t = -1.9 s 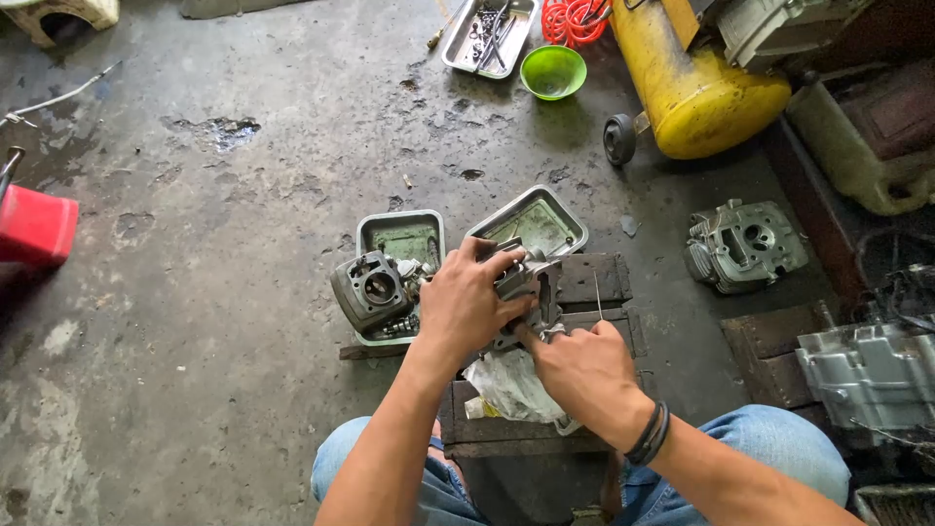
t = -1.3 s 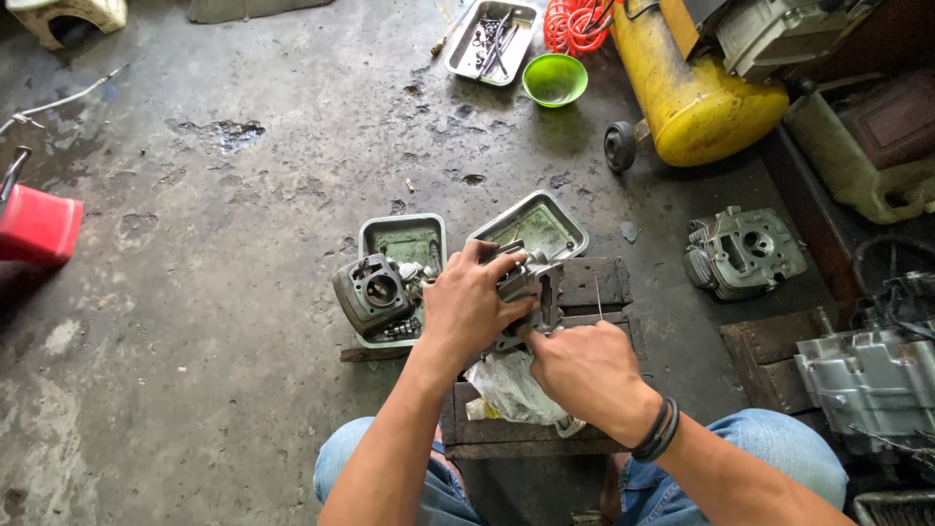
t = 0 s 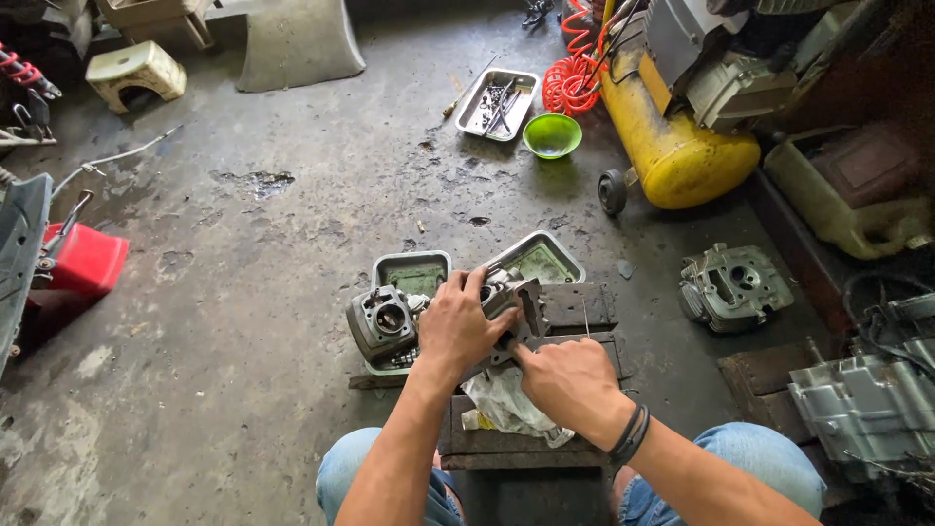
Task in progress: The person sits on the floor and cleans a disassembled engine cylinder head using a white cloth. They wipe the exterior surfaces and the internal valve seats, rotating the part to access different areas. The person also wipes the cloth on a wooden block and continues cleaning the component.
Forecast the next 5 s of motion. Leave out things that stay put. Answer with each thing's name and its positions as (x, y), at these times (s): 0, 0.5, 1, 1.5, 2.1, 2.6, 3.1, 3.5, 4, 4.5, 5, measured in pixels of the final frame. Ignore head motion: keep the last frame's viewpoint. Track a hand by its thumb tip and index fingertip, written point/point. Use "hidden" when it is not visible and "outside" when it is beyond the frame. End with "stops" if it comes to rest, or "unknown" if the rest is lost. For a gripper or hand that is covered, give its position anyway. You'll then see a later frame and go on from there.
grey metal engine cylinder head: (507, 317) (505, 319) (504, 325) (511, 332) (508, 332) (487, 350) (480, 355) (482, 351) (494, 349) stops
left hand: (518, 310)/(482, 270) (516, 316)/(480, 283) (512, 320)/(477, 287) (526, 333)/(482, 305) (517, 364)/(475, 300) (497, 368)/(445, 312) (492, 354)/(450, 323) (491, 353)/(449, 323) (505, 351)/(463, 318) stops
right hand: (538, 365)/(525, 357) (534, 372)/(516, 354) (496, 398)/(495, 363) (501, 399)/(483, 377) (513, 395)/(511, 354) (503, 406)/(505, 360) (478, 421)/(488, 359) (521, 414)/(502, 369) (502, 421)/(500, 373) (505, 412)/(502, 372) (506, 417)/(506, 385)

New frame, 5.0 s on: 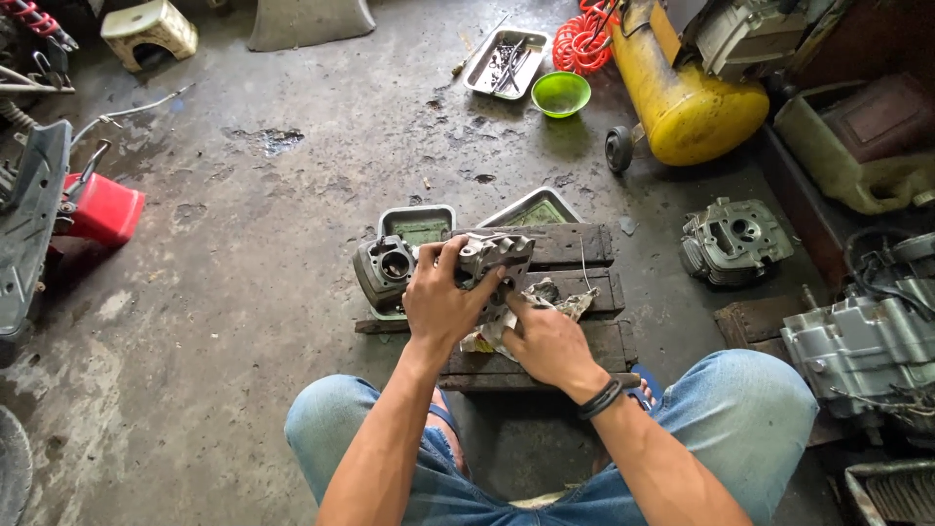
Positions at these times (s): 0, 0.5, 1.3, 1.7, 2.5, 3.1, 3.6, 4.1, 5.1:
right hand: (502, 332)/(503, 306) (517, 322)/(505, 301) (519, 328)/(508, 309) (496, 330)/(503, 293) (521, 279)/(493, 288) (504, 299)/(497, 287) (505, 296)/(490, 290) (505, 296)/(496, 292) (519, 278)/(522, 349)

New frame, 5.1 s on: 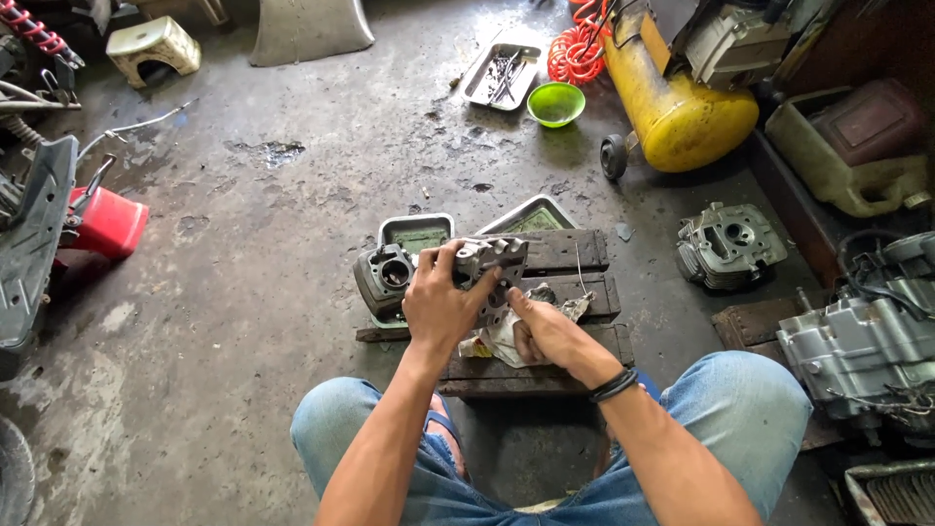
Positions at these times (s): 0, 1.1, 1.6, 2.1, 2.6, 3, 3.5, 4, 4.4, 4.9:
right hand: (513, 285)/(518, 355) (492, 310)/(487, 304) (492, 315)/(498, 300) (481, 312)/(496, 298) (483, 322)/(501, 303) (482, 321)/(505, 303) (479, 320)/(503, 305) (482, 311)/(502, 299) (475, 326)/(507, 303) (475, 323)/(501, 303)

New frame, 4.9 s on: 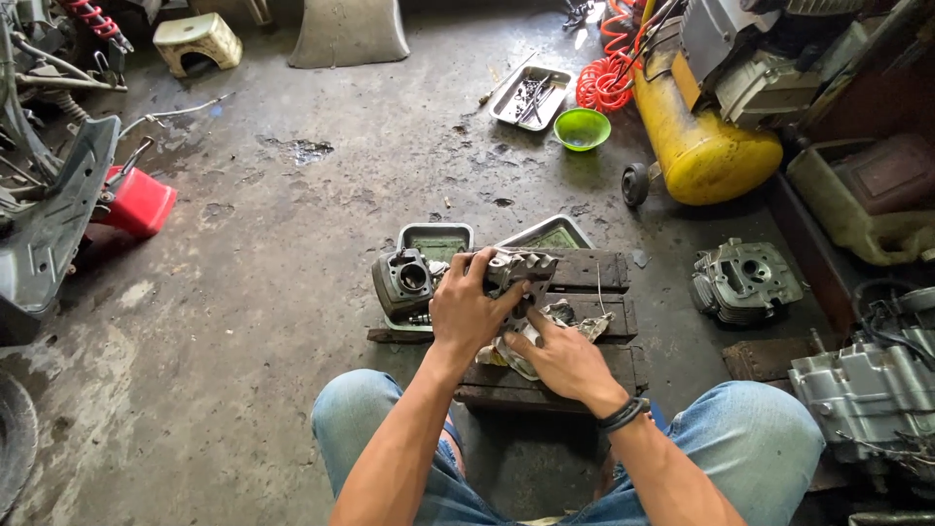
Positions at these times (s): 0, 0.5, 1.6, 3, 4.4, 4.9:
left hand: (527, 289)/(494, 251) (528, 289)/(497, 251) (527, 290)/(496, 252) (529, 290)/(497, 252) (548, 300)/(519, 255) (552, 298)/(524, 251)
right hand: (501, 329)/(524, 313) (497, 325)/(515, 310) (504, 340)/(525, 313) (500, 346)/(523, 311) (527, 351)/(552, 337) (548, 341)/(557, 344)

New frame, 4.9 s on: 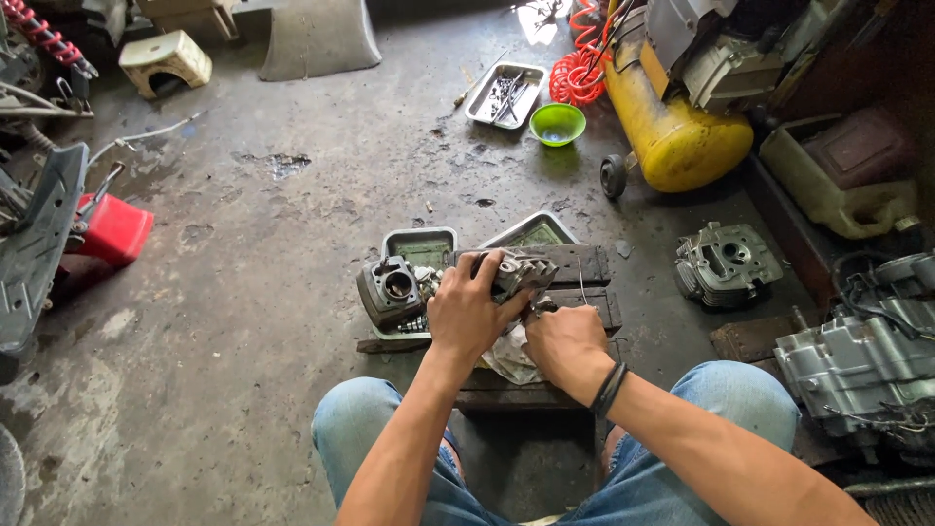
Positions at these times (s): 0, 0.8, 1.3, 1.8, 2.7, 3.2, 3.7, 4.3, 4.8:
grey metal engine cylinder head: (514, 283) (517, 278) (516, 275) (521, 277) (521, 276) (514, 277) (514, 278) (515, 281) (531, 262)
left hand: (531, 297)/(500, 252) (533, 291)/(504, 245) (532, 290)/(503, 244) (538, 290)/(508, 245) (535, 291)/(507, 243) (523, 287)/(494, 243) (528, 284)/(496, 242) (526, 283)/(523, 252) (543, 262)/(530, 231)
right hand: (533, 340)/(542, 342) (527, 343)/(535, 329) (534, 342)/(538, 334) (499, 331)/(519, 351) (536, 342)/(536, 322) (525, 299)/(508, 323) (508, 313)/(501, 365) (540, 330)/(510, 317) (559, 288)/(542, 281)

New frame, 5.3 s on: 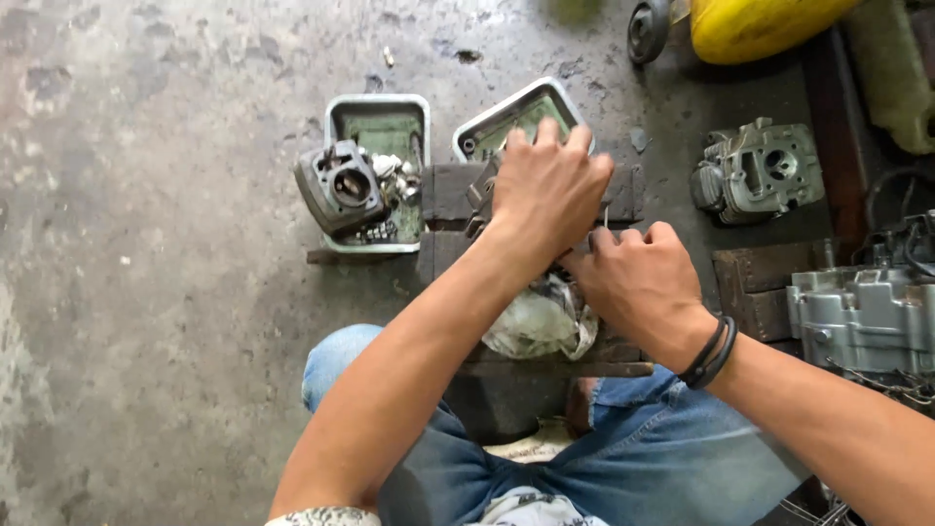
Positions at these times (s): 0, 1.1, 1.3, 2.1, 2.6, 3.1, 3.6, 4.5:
grey metal engine cylinder head: (533, 212) (557, 204) (561, 201) (562, 205) (561, 202) (557, 205) stops
left hand: (583, 178)/(584, 172) (595, 208)/(573, 146) (598, 207)/(575, 149) (592, 208)/(568, 159) (588, 212)/(570, 159) (588, 213)/(566, 160) (581, 221)/(570, 160) (583, 221)/(567, 168)
right hand: (600, 262)/(595, 271) (586, 272)/(560, 249) (586, 291)/(553, 272) (590, 269)/(562, 254) (586, 279)/(549, 245) (557, 288)/(541, 261) (555, 302)/(532, 270) (562, 291)/(534, 263)

